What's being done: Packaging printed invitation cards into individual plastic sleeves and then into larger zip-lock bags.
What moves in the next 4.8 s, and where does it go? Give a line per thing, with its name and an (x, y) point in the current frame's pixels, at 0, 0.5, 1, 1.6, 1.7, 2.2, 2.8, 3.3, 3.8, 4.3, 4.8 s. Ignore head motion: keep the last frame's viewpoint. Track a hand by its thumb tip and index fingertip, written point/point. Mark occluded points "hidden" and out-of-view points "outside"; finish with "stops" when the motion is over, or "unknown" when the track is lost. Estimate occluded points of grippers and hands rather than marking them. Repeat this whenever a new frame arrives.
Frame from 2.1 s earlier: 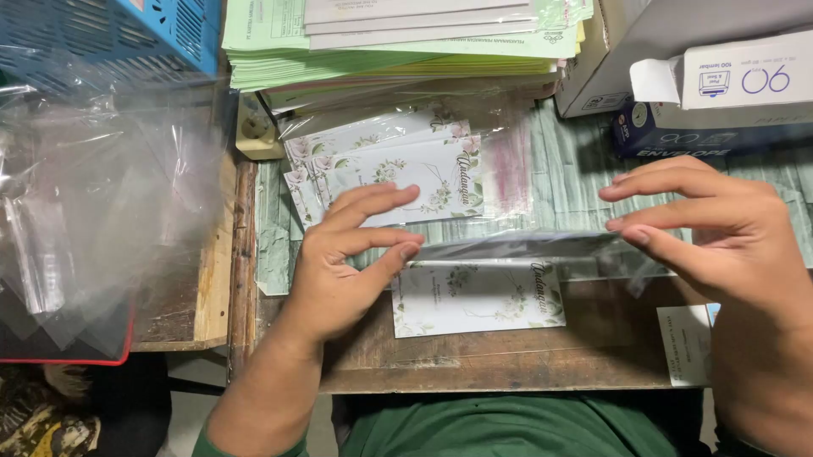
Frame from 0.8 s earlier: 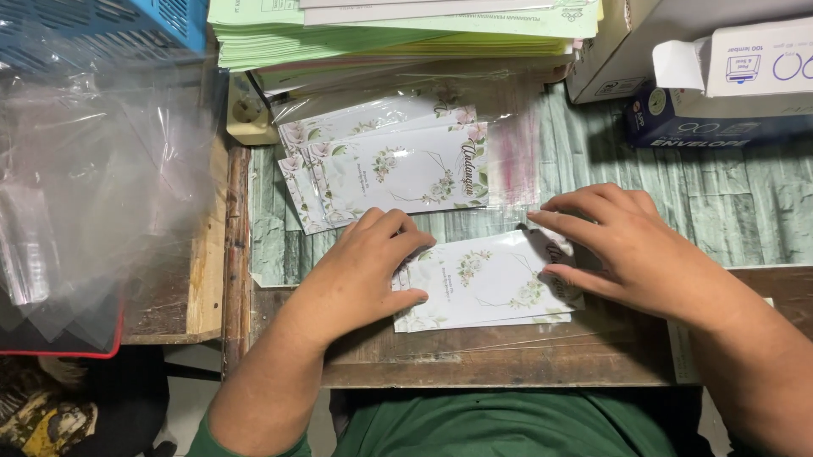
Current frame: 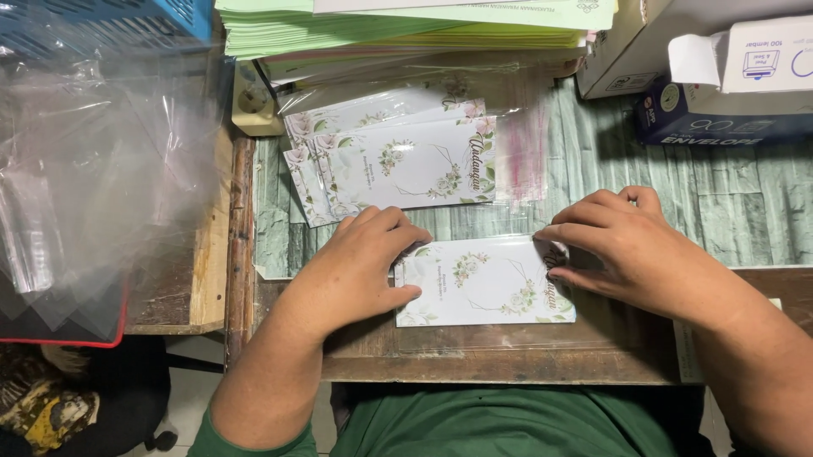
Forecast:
floral invitation card in clear sleeve: (408, 165) (408, 165) (404, 165) (460, 145) (477, 155) (545, 208) (503, 223) (493, 247) (485, 280) (482, 282) (479, 283)
left hand: (411, 288)/(428, 239) (417, 296)/(427, 239) (401, 197)/(373, 131) (398, 185)/(386, 167) (416, 195)/(407, 182) (480, 279)/(453, 188) (423, 225)/(444, 218) (441, 275)/(445, 272) (451, 300)/(439, 227) (443, 270)/(445, 243) (416, 219)/(401, 146)
right hand: (556, 278)/(538, 243) (552, 276)/(538, 240) (557, 260)/(543, 218) (600, 215)/(610, 139) (592, 224)/(583, 161) (608, 211)/(600, 213) (567, 296)/(568, 265) (568, 267)/(579, 262) (556, 373)/(561, 340) (540, 339)/(548, 322) (548, 307)/(551, 286)

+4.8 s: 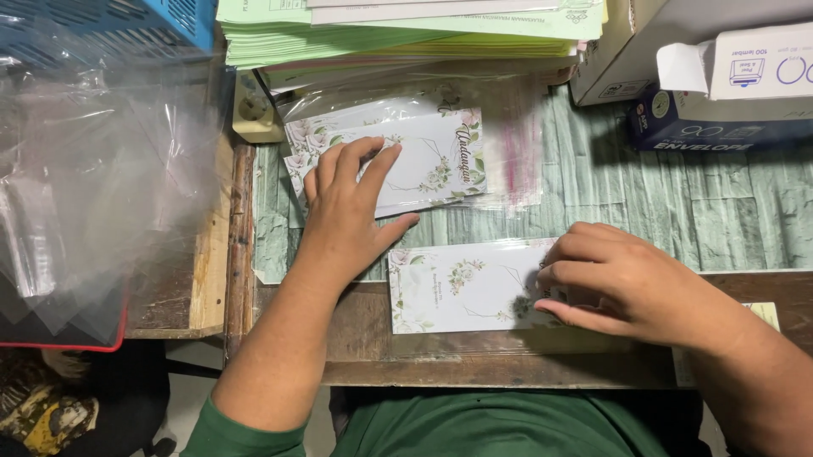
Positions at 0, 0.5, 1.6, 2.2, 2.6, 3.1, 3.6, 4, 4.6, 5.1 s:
floral invitation card in clear sleeve: (400, 163) (406, 156) (419, 193) (420, 202) (529, 241) (535, 231) (531, 244) (529, 248) (531, 237) (482, 291)
left hand: (414, 223)/(398, 152) (405, 205)/(408, 194) (398, 195)/(403, 180) (375, 197)/(377, 197) (423, 193)/(443, 191) (467, 210)/(473, 185) (461, 244)/(476, 220) (460, 245)/(476, 226) (458, 287)/(454, 245) (446, 346)/(450, 348)
right hand: (543, 309)/(546, 289) (550, 283)/(546, 263) (567, 253)/(570, 233) (625, 218)/(624, 210) (633, 233)/(707, 100) (625, 199)/(630, 161) (640, 193)/(620, 176) (637, 195)/(628, 179) (648, 194)/(648, 184) outside/(735, 127)

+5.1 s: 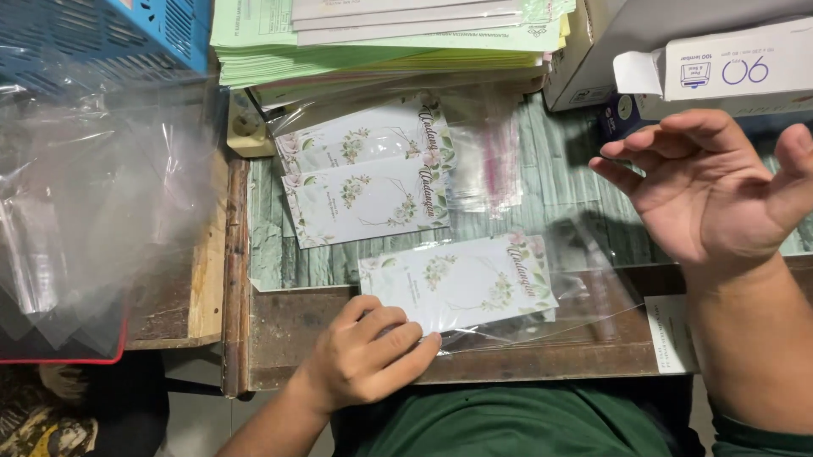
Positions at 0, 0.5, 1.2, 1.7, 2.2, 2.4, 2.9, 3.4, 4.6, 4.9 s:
floral invitation card in clear sleeve: (371, 199) (371, 199) (371, 199) (371, 199) (371, 199) (359, 195) (357, 201) (424, 211) (469, 161) (467, 180)
left hand: (427, 337)/(431, 340) (443, 364)/(430, 332) (412, 297)/(424, 248) (421, 286)/(423, 237) (382, 210)/(371, 164) (381, 206)/(373, 161) (367, 186)/(373, 174) (408, 204)/(410, 197) (394, 232)/(303, 140) (382, 208)/(403, 201)
right hand: (795, 134)/(671, 125) (639, 188)/(573, 183) (532, 267)/(533, 252) (533, 257)/(528, 242) (533, 235)/(528, 218) (533, 237)/(526, 217) (534, 227)/(527, 207) (525, 268)/(526, 165) (580, 187)/(584, 156) (599, 185)/(602, 135)

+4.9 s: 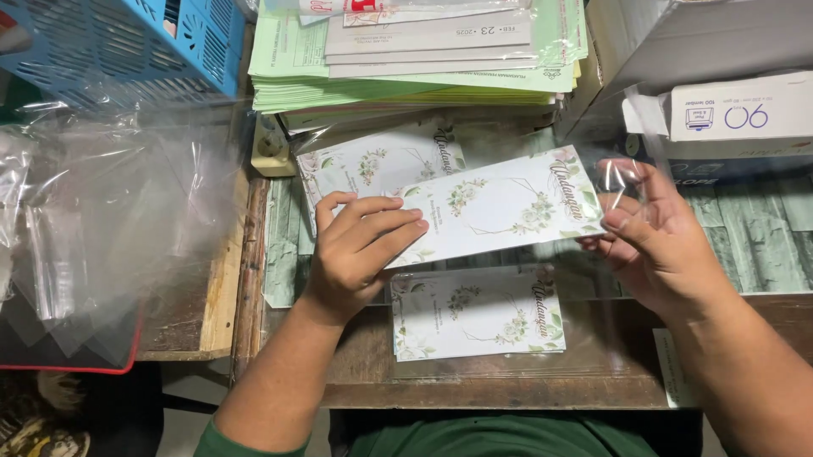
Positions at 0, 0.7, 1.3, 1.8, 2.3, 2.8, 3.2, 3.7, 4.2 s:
floral invitation card in clear sleeve: (489, 209) (500, 239) (513, 241) (510, 229) (507, 236) (500, 242) (492, 243) (492, 236) (493, 226)
left hand: (402, 232)/(423, 226) (423, 252)/(427, 230) (410, 242)/(418, 234) (410, 232)/(410, 224) (409, 241)/(410, 231) (408, 239)/(399, 199) (402, 228)/(397, 194) (403, 229)/(398, 198) (405, 234)/(403, 199)
right hand: (609, 218)/(612, 170) (614, 222)/(619, 214) (620, 241)/(628, 224) (621, 224)/(628, 215) (611, 227)/(619, 220) (610, 225)/(616, 216) (600, 230)/(603, 224) (596, 228)/(597, 226) (592, 235)/(598, 211)

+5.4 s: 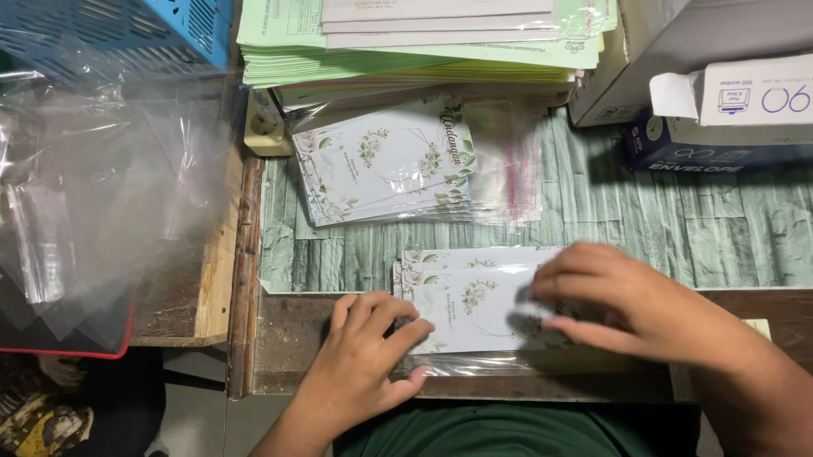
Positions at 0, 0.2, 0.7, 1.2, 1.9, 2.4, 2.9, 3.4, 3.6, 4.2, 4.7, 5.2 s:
floral invitation card in clear sleeve: (495, 308) (509, 312) (505, 315) (492, 307) (484, 310) (477, 307) (479, 305) (482, 307) (483, 306) (479, 303) stops
left hand: (424, 370)/(425, 331) (434, 362)/(439, 307) (452, 363)/(431, 333) (450, 362)/(441, 318) (438, 381)/(415, 266) (434, 365)/(393, 253) (418, 328)/(385, 295) (453, 348)/(421, 283) (490, 359)/(489, 298) (490, 356)/(483, 298) (404, 324)/(408, 255) (404, 312)/(402, 258)
right hand: (551, 329)/(523, 302) (549, 268)/(541, 230) (537, 277)/(529, 262) (554, 273)/(527, 261) (546, 270)/(518, 265) (558, 273)/(536, 247) (575, 310)/(594, 317) (573, 273)/(564, 249) (566, 271)/(542, 241) (560, 280)/(535, 251) (538, 336)/(506, 270) (533, 331)/(509, 271)

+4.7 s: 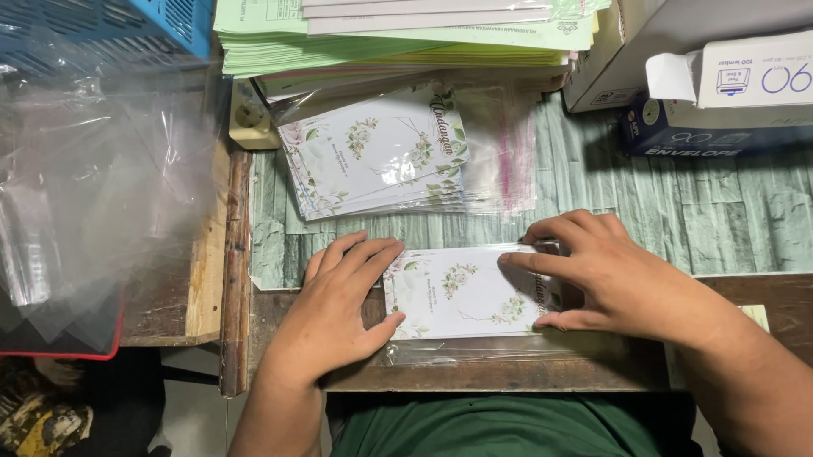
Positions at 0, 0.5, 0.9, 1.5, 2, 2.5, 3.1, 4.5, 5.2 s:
floral invitation card in clear sleeve: (375, 141) (375, 141) (375, 141) (379, 163) (383, 174) (464, 183) (510, 222) (500, 200) (492, 199)
left hand: (400, 318)/(402, 248) (399, 307)/(396, 251) (374, 205)/(372, 146) (378, 221)/(383, 182) (367, 193)/(372, 182) (381, 224)/(385, 204) (400, 249)/(409, 221) (382, 204)/(376, 190) (372, 206)/(368, 188)
right hand: (536, 327)/(503, 261) (531, 322)/(505, 262) (545, 286)/(531, 241) (547, 262)/(539, 221) (555, 250)/(545, 205) (584, 233)/(584, 161) (617, 222)/(612, 196) (649, 179)/(648, 170) (650, 176)/(648, 170)

